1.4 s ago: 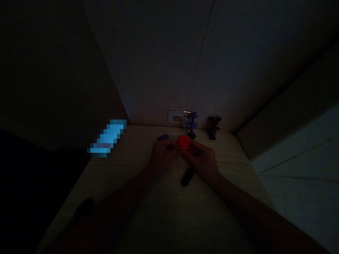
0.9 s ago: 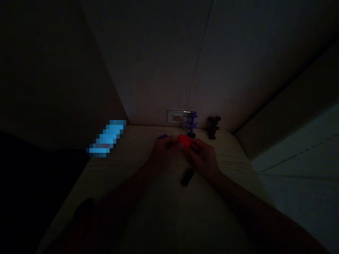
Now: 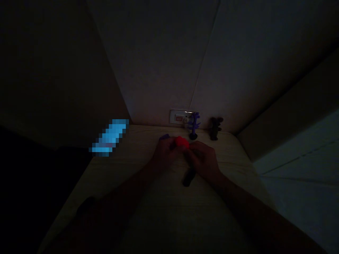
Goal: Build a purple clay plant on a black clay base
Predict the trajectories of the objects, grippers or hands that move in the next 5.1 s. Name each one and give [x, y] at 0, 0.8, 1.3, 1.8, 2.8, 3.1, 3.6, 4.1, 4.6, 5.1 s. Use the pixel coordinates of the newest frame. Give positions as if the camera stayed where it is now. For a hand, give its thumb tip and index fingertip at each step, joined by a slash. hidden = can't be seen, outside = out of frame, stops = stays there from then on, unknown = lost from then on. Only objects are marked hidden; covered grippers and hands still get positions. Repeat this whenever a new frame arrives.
red clay lump: [182, 143] [176, 149] [175, 149] [184, 150] [183, 154] [183, 155] [186, 145] stops
left hand: [187, 146]/[185, 146] [187, 151]/[178, 152] [185, 148]/[173, 156] [187, 155]/[184, 153] [185, 155]/[186, 134] [184, 154]/[186, 135] [188, 151]/[191, 140] [190, 149]/[192, 139] [189, 149]/[191, 140] [190, 151]/[193, 142]
right hand: [185, 149]/[185, 153] [189, 148]/[189, 156] [189, 148]/[190, 157] [183, 152]/[188, 155] [187, 152]/[181, 152] [185, 153]/[181, 156] [192, 144]/[190, 141] [189, 147]/[187, 145] [189, 147]/[189, 148] [189, 147]/[190, 147]

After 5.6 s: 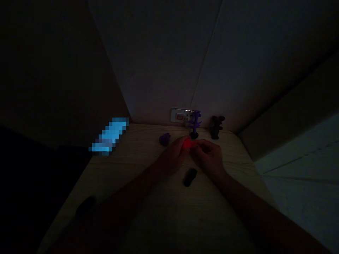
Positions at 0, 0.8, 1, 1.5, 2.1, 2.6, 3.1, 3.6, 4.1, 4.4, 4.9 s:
red clay lump: [187, 145] [187, 144] [186, 144] [183, 144] [184, 142] [183, 143] [183, 143] [182, 143] [181, 144] [180, 145] [178, 145]
left hand: [189, 148]/[191, 138] [189, 147]/[192, 143] [189, 145]/[190, 145] [186, 143]/[188, 148] [186, 144]/[187, 146] [186, 144]/[187, 147] [187, 145]/[187, 147] [188, 145]/[187, 148] [187, 146]/[186, 147] [187, 147]/[185, 147] [185, 147]/[184, 150]
right hand: [191, 145]/[190, 145] [191, 146]/[192, 147] [192, 145]/[193, 146] [189, 146]/[187, 145] [189, 146]/[187, 142] [189, 144]/[188, 144] [188, 146]/[187, 144] [188, 146]/[189, 146] [188, 147]/[189, 144] [188, 147]/[187, 147] [185, 149]/[185, 148]

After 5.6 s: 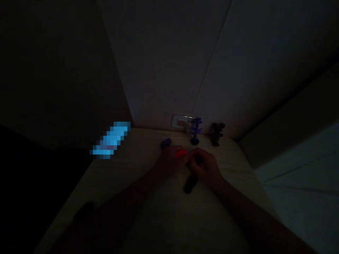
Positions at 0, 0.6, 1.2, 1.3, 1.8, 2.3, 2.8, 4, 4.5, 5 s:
right hand: [188, 159]/[188, 160] [187, 158]/[186, 158] [188, 162]/[189, 162] [189, 160]/[190, 161] [200, 145]/[197, 155] [192, 149]/[192, 153] [189, 150]/[194, 153] [194, 149]/[192, 146] [190, 149]/[195, 157] [193, 148]/[192, 150]

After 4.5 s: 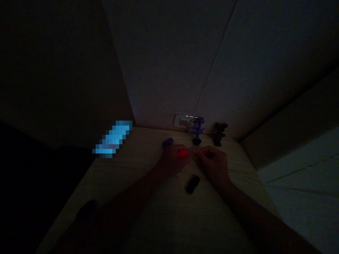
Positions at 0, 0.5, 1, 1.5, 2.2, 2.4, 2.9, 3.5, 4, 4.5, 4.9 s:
red clay lump: [183, 153] [183, 154] [183, 154] [183, 153] [184, 155] [185, 155] [188, 160] hidden hidden hidden hidden
small red clay piece: [195, 152] [197, 149] [198, 148] [198, 148] [198, 146] [199, 147] [200, 148] [198, 148] [204, 146] [211, 123] [207, 124]
left hand: [188, 156]/[186, 159] [188, 156]/[187, 159] [188, 157]/[187, 159] [189, 157]/[187, 158] [189, 159]/[194, 154] [191, 157]/[195, 156] [198, 164]/[194, 162] [185, 152]/[189, 147] [195, 144]/[185, 135] [194, 145]/[188, 138] [194, 144]/[188, 138]
right hand: [192, 149]/[197, 157] [195, 148]/[194, 150] [195, 146]/[194, 150] [195, 148]/[195, 149] [198, 145]/[194, 146] [197, 145]/[195, 148] [197, 147]/[196, 149] [197, 148]/[194, 148] [203, 145]/[204, 147] [210, 124]/[209, 123] [208, 121]/[205, 125]

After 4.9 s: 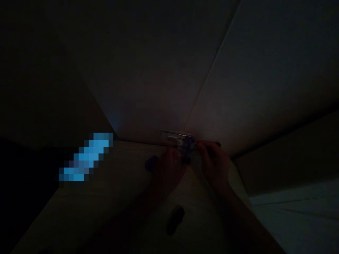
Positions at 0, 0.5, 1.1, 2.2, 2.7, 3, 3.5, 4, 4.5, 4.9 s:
right hand: [199, 143]/[196, 145] [196, 145]/[194, 145] [196, 145]/[198, 149] [195, 145]/[199, 145] [196, 145]/[198, 145] [203, 140]/[197, 146] [202, 140]/[198, 142] [200, 143]/[200, 143] [193, 148]/[198, 151] [197, 145]/[194, 141]

